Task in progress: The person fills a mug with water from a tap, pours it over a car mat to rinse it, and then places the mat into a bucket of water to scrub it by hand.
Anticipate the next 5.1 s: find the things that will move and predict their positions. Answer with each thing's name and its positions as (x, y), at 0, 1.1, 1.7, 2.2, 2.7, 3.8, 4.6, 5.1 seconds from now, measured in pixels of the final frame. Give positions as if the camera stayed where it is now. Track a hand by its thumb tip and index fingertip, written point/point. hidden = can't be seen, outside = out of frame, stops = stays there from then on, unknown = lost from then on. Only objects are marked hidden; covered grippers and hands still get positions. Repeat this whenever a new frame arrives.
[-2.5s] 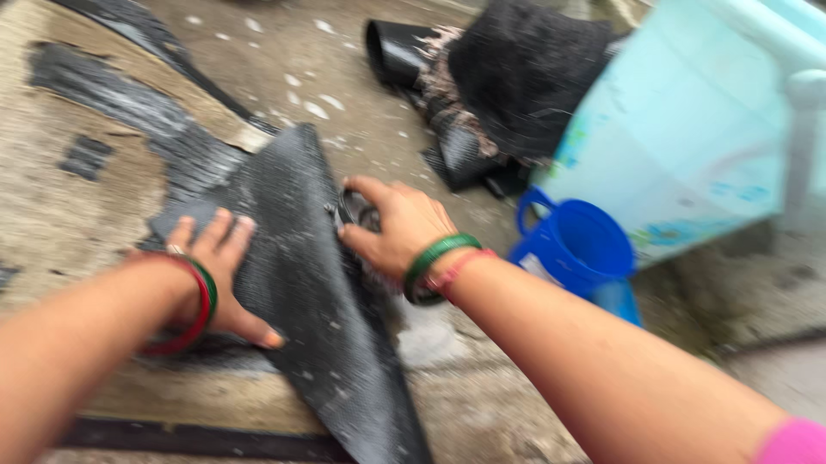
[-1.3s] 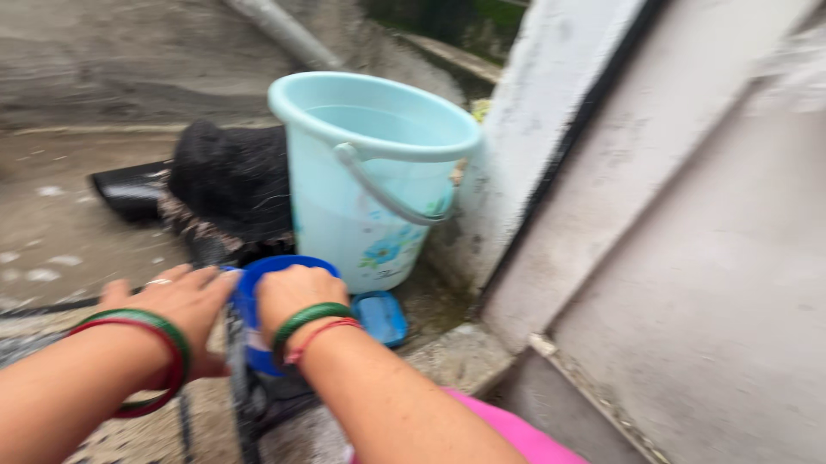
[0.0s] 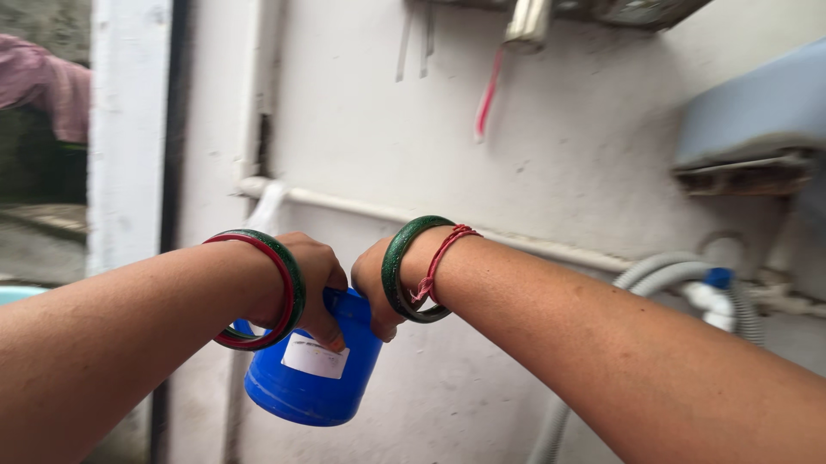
blue plastic mug: (314, 361) (595, 393) (611, 399) (604, 400) (607, 423) (619, 438) outside outside
white tap with blue handle: (714, 296) hidden (753, 325) (738, 320) (736, 319) (733, 331) stops
left hand: (338, 359)/(335, 308) (634, 394)/(609, 356) (650, 405)/(629, 356) (644, 407)/(619, 362) (643, 434)/(617, 381) (652, 449)/(627, 388) outside/(629, 440) outside/(639, 456)
right hand: (392, 340)/(388, 319) (690, 331)/(679, 283) (706, 274)/(778, 269) (712, 280)/(747, 290) (714, 288)/(740, 309) (686, 295)/(708, 283) (680, 266)/(717, 278) (682, 278)/(728, 285)

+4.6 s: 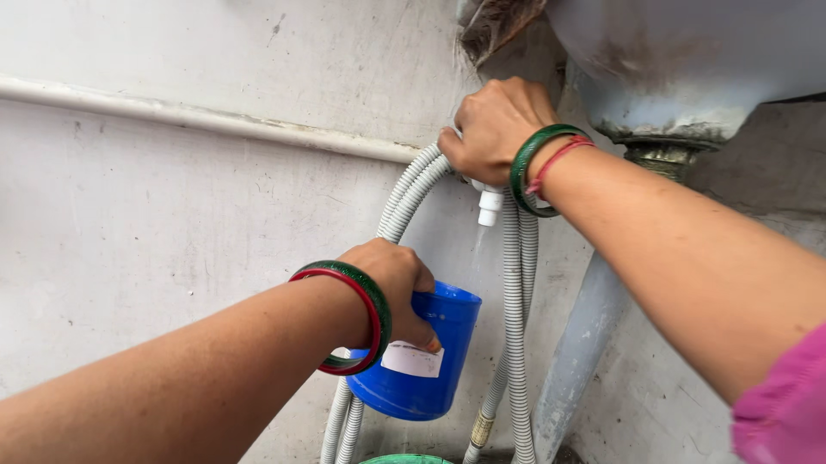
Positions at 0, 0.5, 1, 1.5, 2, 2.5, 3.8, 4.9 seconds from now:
blue plastic mug: (418, 352) (422, 354) (385, 423) outside outside outside outside hidden
left hand: (430, 355)/(417, 309) (433, 363)/(427, 319) (396, 411)/(397, 382) outside outside outside outside unknown
right hand: (449, 135)/(480, 144) (452, 148)/(488, 150) (403, 437)/(405, 414) outside outside outside outside unknown

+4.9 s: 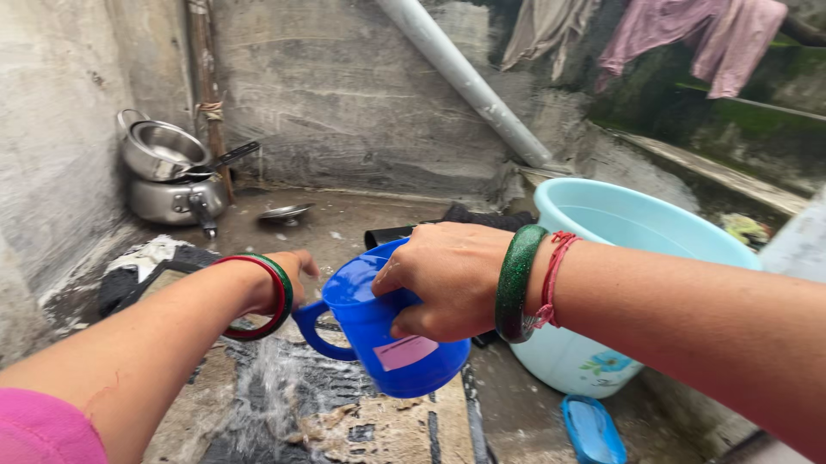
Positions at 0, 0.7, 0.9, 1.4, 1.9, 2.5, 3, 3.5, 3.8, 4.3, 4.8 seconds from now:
blue plastic mug: (398, 325) (293, 277) (224, 276) (233, 292) (283, 295) (344, 292) (375, 280) (371, 283) (402, 246) (471, 288) (531, 265)
worn beige and black car mat: (316, 393) (316, 393) (316, 393) (316, 393) (210, 379) (221, 370) (233, 286) (266, 356) (253, 330) stops
left hand: (289, 304)/(309, 282) (216, 312)/(220, 298) (202, 340)/(197, 319) (144, 370)/(105, 322) (82, 384)/(51, 352) (159, 284)/(188, 279) (125, 183)/(151, 158) (256, 286)/(266, 268) (339, 313)/(347, 297) (385, 333)/(391, 319) (430, 350)/(431, 337)
right hand: (405, 328)/(384, 304) (293, 280)/(283, 269) (253, 291)/(249, 286) (221, 289)/(207, 265) (275, 296)/(266, 274) (338, 292)/(321, 271) (372, 282)/(356, 266) (389, 295)/(372, 287) (430, 281)/(421, 282) (482, 309)/(471, 300) (501, 314)/(502, 310)

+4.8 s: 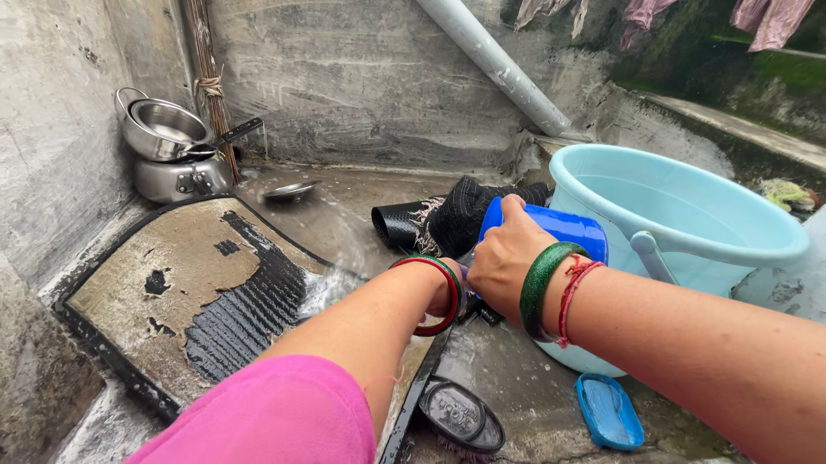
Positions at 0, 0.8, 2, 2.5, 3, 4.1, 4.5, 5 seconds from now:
blue plastic mug: (545, 241) (420, 218) (348, 276) (423, 221) (399, 234) hidden hidden hidden
worn beige and black car mat: (252, 316) (252, 316) (264, 336) (329, 296) (265, 334) hidden hidden hidden
left hand: (438, 332)/(440, 319) (348, 364)/(347, 349) (241, 345)/(254, 356) (252, 192)/(264, 205) (313, 238)/(314, 255) outside unknown
right hand: (511, 295)/(513, 291) (401, 315)/(413, 292) (363, 308)/(348, 307) (440, 263)/(416, 258) (414, 274)/(395, 272) unknown

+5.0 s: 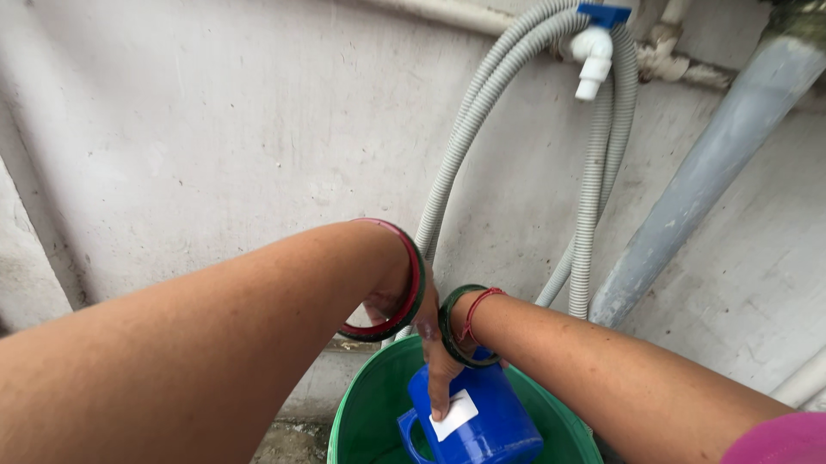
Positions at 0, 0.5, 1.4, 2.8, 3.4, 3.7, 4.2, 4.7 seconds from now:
blue plastic mug: (474, 418) (475, 443) (443, 311) hidden hidden hidden hidden hidden
left hand: (429, 336)/(417, 321) (418, 344)/(422, 328) (359, 275)/(364, 253) unknown
right hand: (439, 423)/(442, 377) outside/(427, 422) (441, 301)/(439, 292) unknown

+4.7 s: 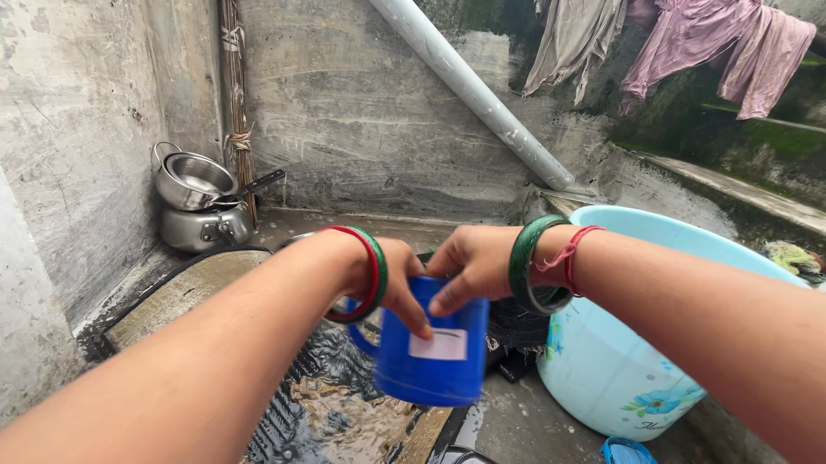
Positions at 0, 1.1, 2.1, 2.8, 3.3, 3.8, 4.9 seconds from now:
blue plastic mug: (432, 340) (316, 235) (300, 244) (491, 303) (509, 318) (517, 318) (582, 447)
blue soap dish: (629, 452) (629, 452) (629, 452) (629, 452) (629, 452) (629, 452) outside
left hand: (423, 337)/(415, 307) (269, 164)/(285, 189) (292, 207)/(284, 212) (509, 290)/(509, 273) (527, 299)/(527, 283) (539, 299)/(539, 278) (605, 436)/(604, 420)
right hand: (441, 320)/(435, 310) (332, 263)/(314, 265) (354, 348)/(331, 305) (587, 296)/(609, 266) (611, 298)/(623, 292) (653, 330)/(639, 316) outside/(631, 461)

